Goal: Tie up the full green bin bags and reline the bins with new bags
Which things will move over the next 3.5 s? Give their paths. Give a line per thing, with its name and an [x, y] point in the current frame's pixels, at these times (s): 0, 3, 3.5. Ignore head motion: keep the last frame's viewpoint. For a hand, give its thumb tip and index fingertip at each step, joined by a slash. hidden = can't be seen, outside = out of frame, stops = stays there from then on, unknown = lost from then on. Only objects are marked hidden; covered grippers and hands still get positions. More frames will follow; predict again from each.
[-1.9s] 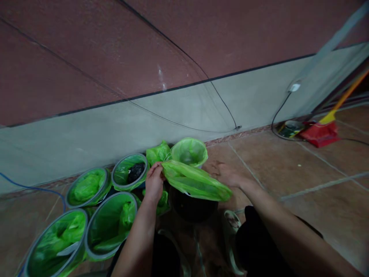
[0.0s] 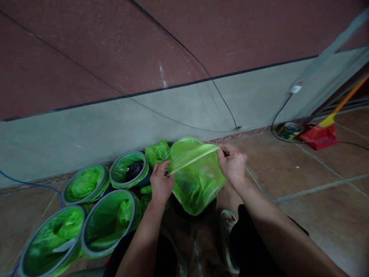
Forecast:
green plastic bin bag: [195, 177] [193, 218] [194, 233]
left hand: [170, 172]/[171, 163] [171, 242]/[184, 228] [171, 236]/[168, 233]
right hand: [219, 149]/[215, 147] [233, 276]/[220, 268] [214, 255]/[210, 255]

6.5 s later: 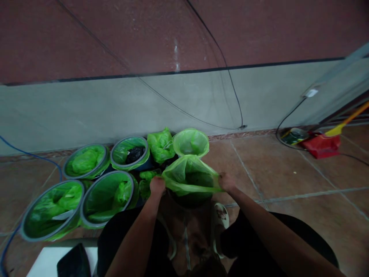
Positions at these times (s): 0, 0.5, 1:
green plastic bin bag: [191, 177] [194, 184] [193, 186]
left hand: [164, 182]/[165, 184] [172, 166]/[171, 160] [179, 167]/[180, 168]

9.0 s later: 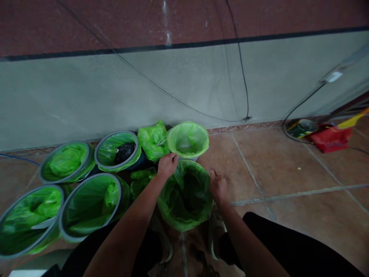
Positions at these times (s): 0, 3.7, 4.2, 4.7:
left hand: [177, 157]/[177, 157] [186, 160]/[183, 152] [185, 162]/[184, 162] [169, 166]/[164, 155]

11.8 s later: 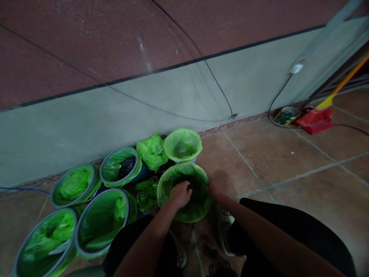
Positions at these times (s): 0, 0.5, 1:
left hand: [190, 190]/[189, 184] [180, 178]/[175, 172] [172, 182]/[166, 175]
right hand: [208, 187]/[204, 186] [197, 160]/[194, 162] unknown

